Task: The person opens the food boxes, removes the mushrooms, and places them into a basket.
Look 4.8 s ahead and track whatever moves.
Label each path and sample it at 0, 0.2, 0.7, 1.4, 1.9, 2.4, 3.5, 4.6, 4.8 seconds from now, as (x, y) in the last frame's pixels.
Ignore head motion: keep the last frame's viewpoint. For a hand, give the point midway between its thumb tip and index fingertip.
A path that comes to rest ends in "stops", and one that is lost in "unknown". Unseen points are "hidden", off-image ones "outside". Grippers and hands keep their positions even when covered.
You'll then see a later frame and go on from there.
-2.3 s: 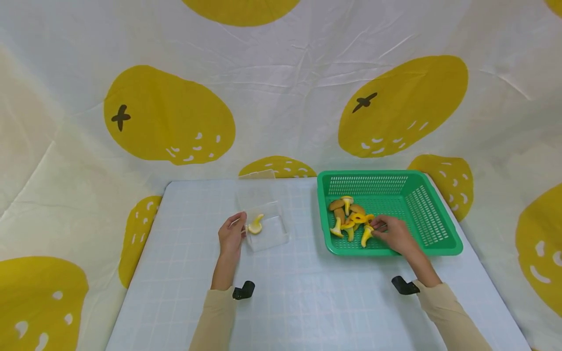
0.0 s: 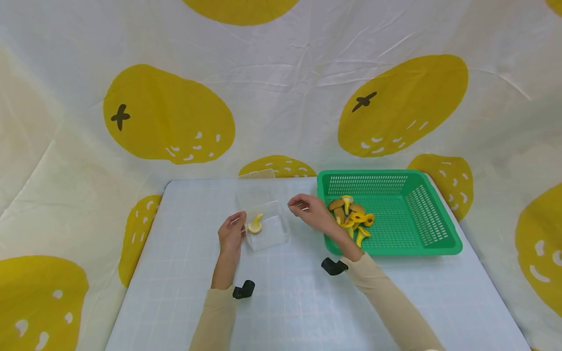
yellow mushroom with pale cap: (256, 225) (256, 225) (256, 225) (256, 225) (255, 228) (257, 225) (295, 206) (353, 193) (363, 196)
right hand: (289, 208) (278, 210) (262, 215) (257, 221) (256, 228) (258, 225) (298, 208) (358, 196) (368, 198)

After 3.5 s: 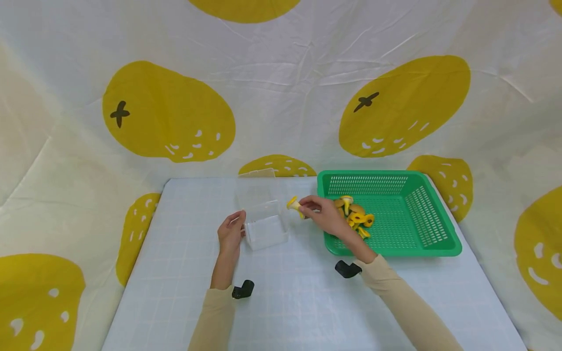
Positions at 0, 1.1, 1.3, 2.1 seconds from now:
yellow mushroom with pale cap: (295, 206) (353, 194) (364, 197) (379, 218)
right hand: (298, 208) (359, 197) (369, 199) (385, 220)

